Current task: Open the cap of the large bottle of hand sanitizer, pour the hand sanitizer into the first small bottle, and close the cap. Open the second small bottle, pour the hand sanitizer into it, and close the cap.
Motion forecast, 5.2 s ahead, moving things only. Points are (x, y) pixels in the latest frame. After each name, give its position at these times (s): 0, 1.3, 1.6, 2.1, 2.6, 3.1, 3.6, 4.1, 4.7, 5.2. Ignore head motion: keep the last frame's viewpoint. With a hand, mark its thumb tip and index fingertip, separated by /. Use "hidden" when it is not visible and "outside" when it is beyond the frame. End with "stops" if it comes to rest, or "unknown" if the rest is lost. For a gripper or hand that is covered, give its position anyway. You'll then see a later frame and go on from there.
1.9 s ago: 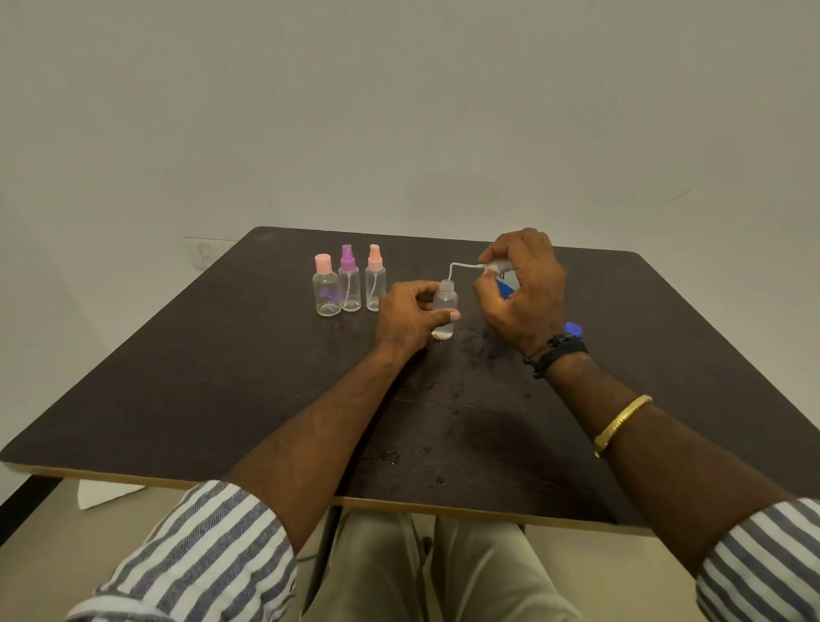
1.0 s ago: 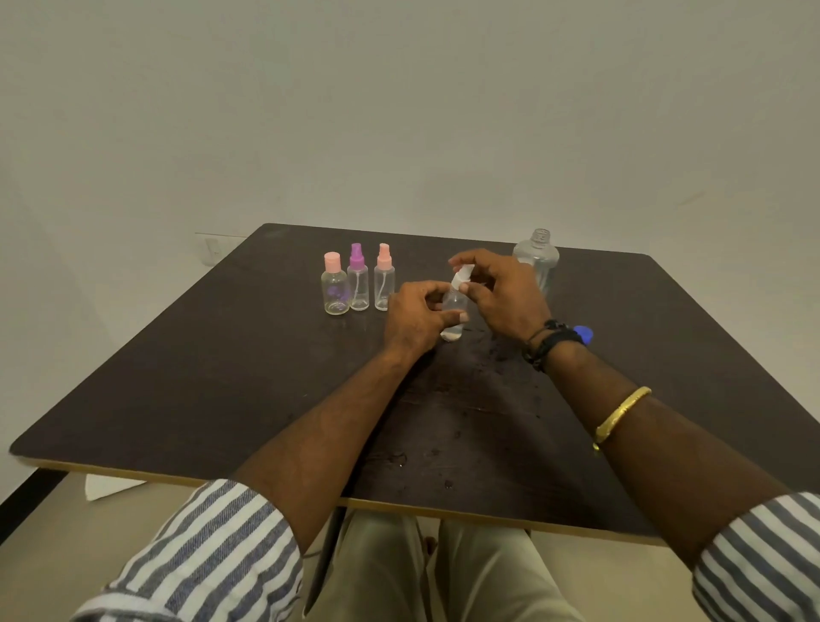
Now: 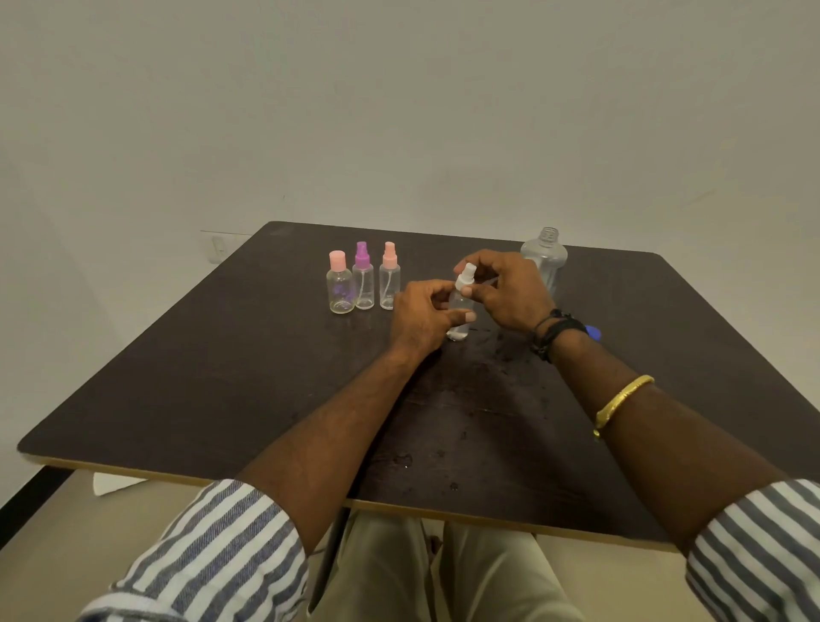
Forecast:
small clear spray bottle: (460, 315) (459, 322) (459, 321) (458, 323) (458, 323) (459, 322) (461, 309) (447, 280) (446, 280) (448, 271)
white spray cap with tube: (466, 276) (465, 276) (465, 276) (465, 278) (464, 277) (465, 277) (464, 278) (455, 250) stops
left hand: (474, 316)/(460, 291) (471, 310)/(463, 291) (473, 313)/(464, 301) (470, 312)/(464, 293) (467, 312)/(461, 293) (470, 313)/(463, 293) (463, 322)/(443, 288) (425, 301)/(411, 277) (418, 303)/(405, 282) (384, 283)/(377, 270)
right hand: (463, 289)/(460, 273) (456, 286)/(454, 253) (448, 283)/(463, 269) (443, 291)/(462, 262) (451, 288)/(457, 255) (458, 286)/(469, 257) (452, 306)/(473, 265) (440, 274)/(463, 241) (431, 269)/(468, 236) (391, 277)/(402, 241)

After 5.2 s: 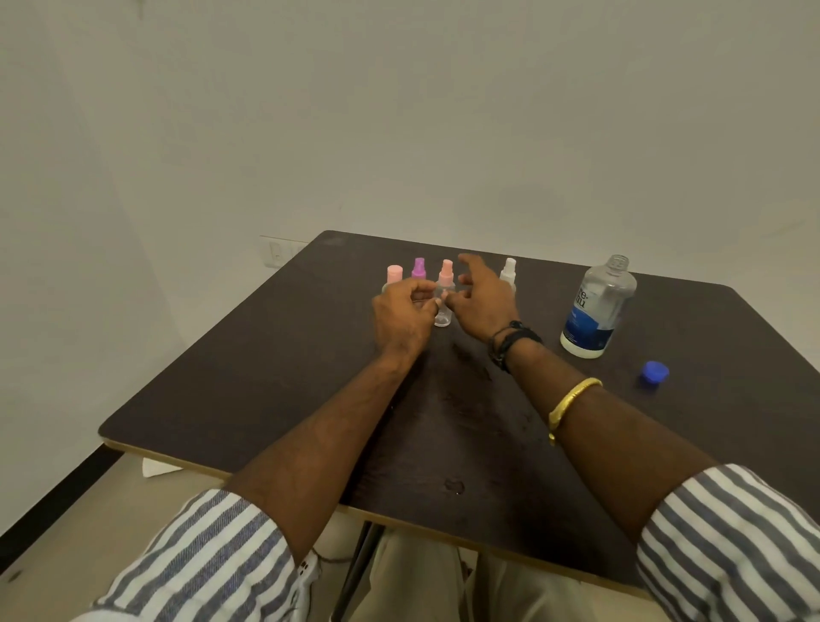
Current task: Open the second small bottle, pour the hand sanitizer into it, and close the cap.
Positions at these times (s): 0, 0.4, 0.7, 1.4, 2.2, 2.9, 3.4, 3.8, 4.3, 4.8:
small clear spray bottle: (443, 304) (442, 305) (447, 306) (507, 337) (537, 344) stops
pink spray cap with tube: (446, 271) (445, 272) (455, 272) (516, 293) (544, 296) (551, 299) (582, 275) (610, 270) (562, 346) (555, 351)
left hand: (439, 300)/(433, 286) (444, 304)/(429, 283) (443, 309)/(426, 283) (515, 331)/(497, 314) (541, 335)/(525, 317) (542, 339)/(526, 320) (536, 341)/(519, 321) stops
right hand: (446, 294)/(460, 259) (448, 295)/(450, 277) (459, 296)/(457, 278) (496, 294)/(516, 288) (524, 301)/(551, 271) (523, 303)/(549, 269) (574, 275)/(584, 237) (607, 265)/(602, 245) (547, 338)/(554, 339) (542, 341)/(558, 337)

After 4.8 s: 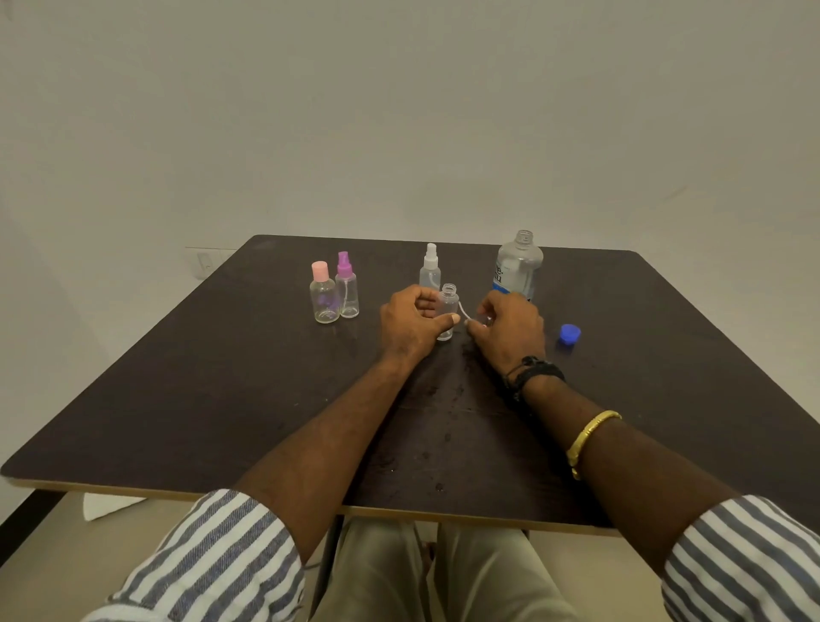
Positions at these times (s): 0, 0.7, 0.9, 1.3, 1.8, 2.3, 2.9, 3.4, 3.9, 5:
large clear sanitizer bottle with blue label: (516, 274) (516, 274) (513, 273) (499, 273) (485, 279) (497, 272) (498, 268) stops
right hand: (467, 317)/(481, 312) (500, 277)/(539, 253) (490, 280)/(533, 248) (486, 290)/(511, 244) (492, 293)/(482, 249) (508, 300)/(482, 254) (519, 300)/(479, 253) (525, 299)/(478, 254) (527, 297)/(480, 252) (532, 293)/(482, 252)

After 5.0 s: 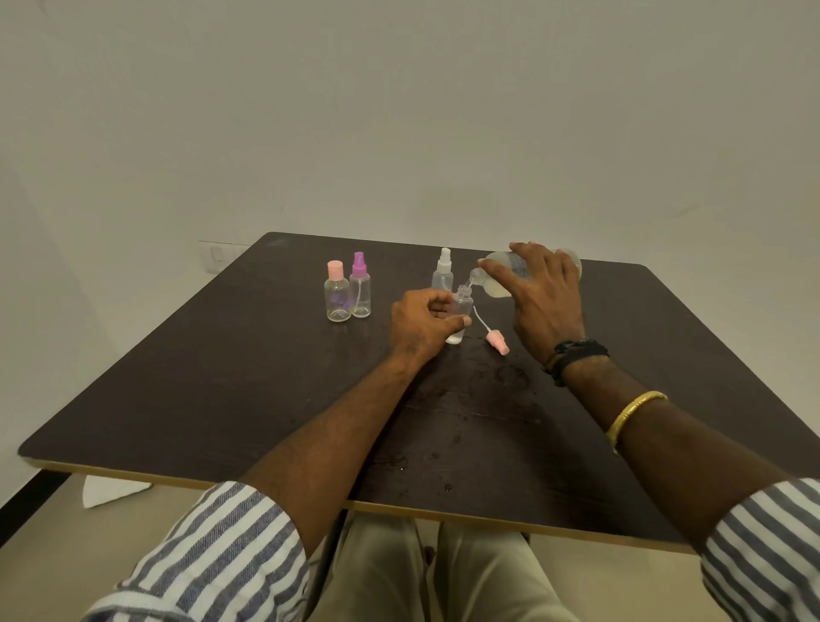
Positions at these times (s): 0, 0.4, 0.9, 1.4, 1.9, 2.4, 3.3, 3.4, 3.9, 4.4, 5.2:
pink spray cap with tube: (497, 341) (497, 341) (497, 341) (497, 341) (497, 341) (497, 341) (497, 341) (497, 341) (489, 330) (489, 302) (469, 282)
right hand: (544, 302)/(496, 259) (544, 301)/(497, 259) (542, 303)/(496, 262) (534, 304)/(492, 264) (514, 307)/(494, 258) (508, 288)/(540, 244) (501, 287)/(523, 280) (485, 305)/(495, 307) (485, 327)/(487, 318) (491, 297)/(487, 299) (476, 280)/(467, 280)

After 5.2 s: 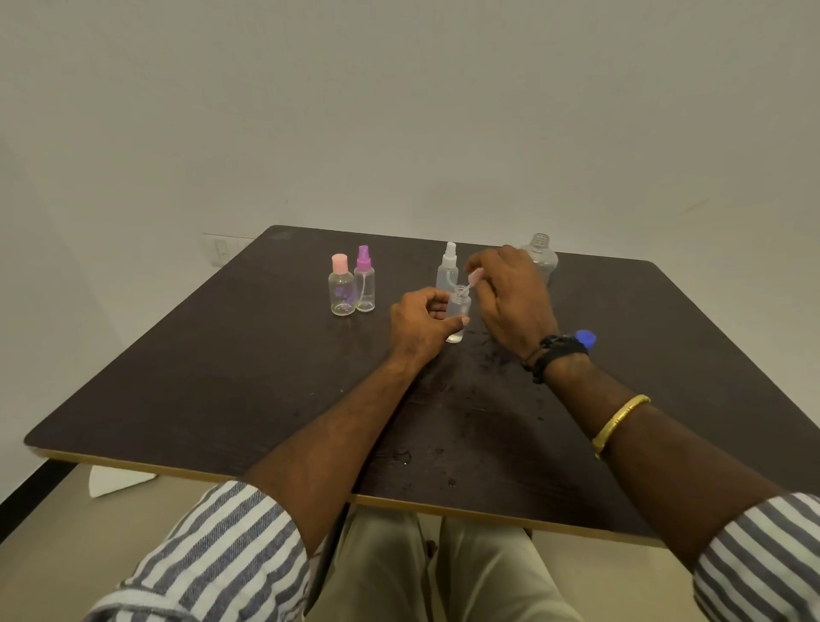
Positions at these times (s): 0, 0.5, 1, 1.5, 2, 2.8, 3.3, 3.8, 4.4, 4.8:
small clear spray bottle: (459, 314) (454, 317) (453, 318) (454, 321) (455, 322) (455, 320) (458, 318) (463, 305) (419, 280) (414, 284)
pink spray cap with tube: (475, 276) (460, 280) (457, 281) (459, 283) (461, 282) (461, 283) (463, 280) (467, 279) (429, 249) (418, 256)
left hand: (467, 319)/(449, 300) (467, 320)/(449, 303) (465, 320)/(449, 304) (461, 321)/(446, 304) (465, 321)/(448, 303) (467, 322)/(450, 302) (469, 316)/(452, 302) (456, 321)/(447, 299) (405, 299)/(392, 276) (400, 302)/(388, 278)
right hand: (483, 273)/(473, 274) (461, 283)/(454, 269) (461, 276)/(451, 269) (457, 287)/(453, 267) (457, 286)/(464, 252) (457, 287)/(472, 244) (458, 288)/(471, 264) (454, 311)/(473, 274) (415, 277)/(434, 261) (407, 285)/(426, 268)

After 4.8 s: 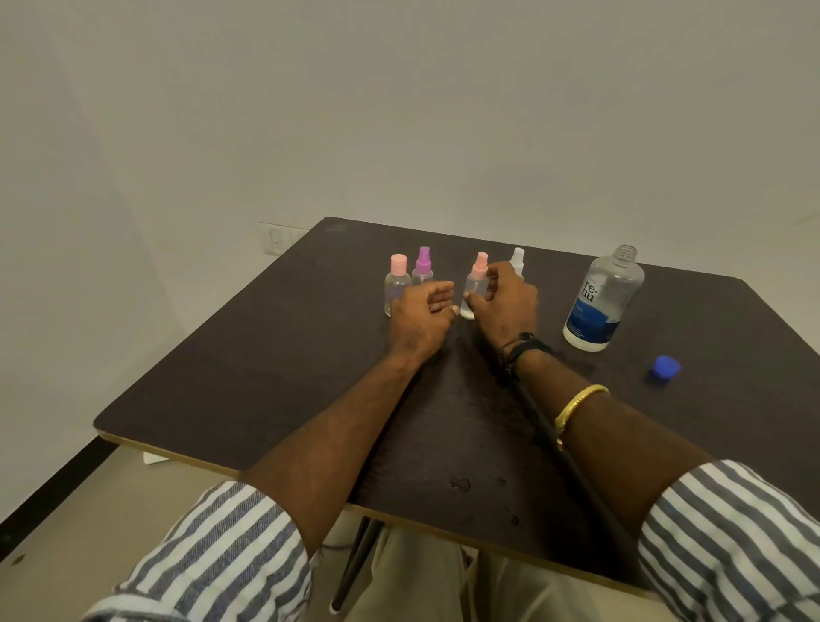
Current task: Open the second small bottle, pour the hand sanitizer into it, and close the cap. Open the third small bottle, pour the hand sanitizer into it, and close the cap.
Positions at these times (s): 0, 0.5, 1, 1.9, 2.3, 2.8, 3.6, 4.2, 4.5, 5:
small clear spray bottle: (422, 277) (422, 277) (422, 277) (423, 296) (453, 307) (503, 335) (527, 341) (532, 344) (531, 337) (529, 335)
purple spray cap with tube: (423, 258) (423, 258) (423, 258) (438, 269) (467, 271) (514, 286) (533, 292) (539, 293) (544, 286) (592, 252)
left hand: (455, 310)/(444, 283) (446, 300)/(438, 281) (427, 276)/(420, 269) (433, 286)/(416, 270) (466, 297)/(452, 285) (507, 317)/(503, 307) (534, 319)/(524, 305) (535, 324)/(528, 316) (545, 325)/(528, 307) (539, 333)/(523, 308)
right hand: (463, 292)/(485, 275) (468, 289)/(497, 274) (434, 278)/(437, 250) (443, 270)/(437, 263) (463, 274)/(465, 264) (493, 289)/(517, 278) (527, 299)/(545, 258) (516, 297)/(554, 255) (537, 293)/(560, 248) (593, 246)/(619, 212)

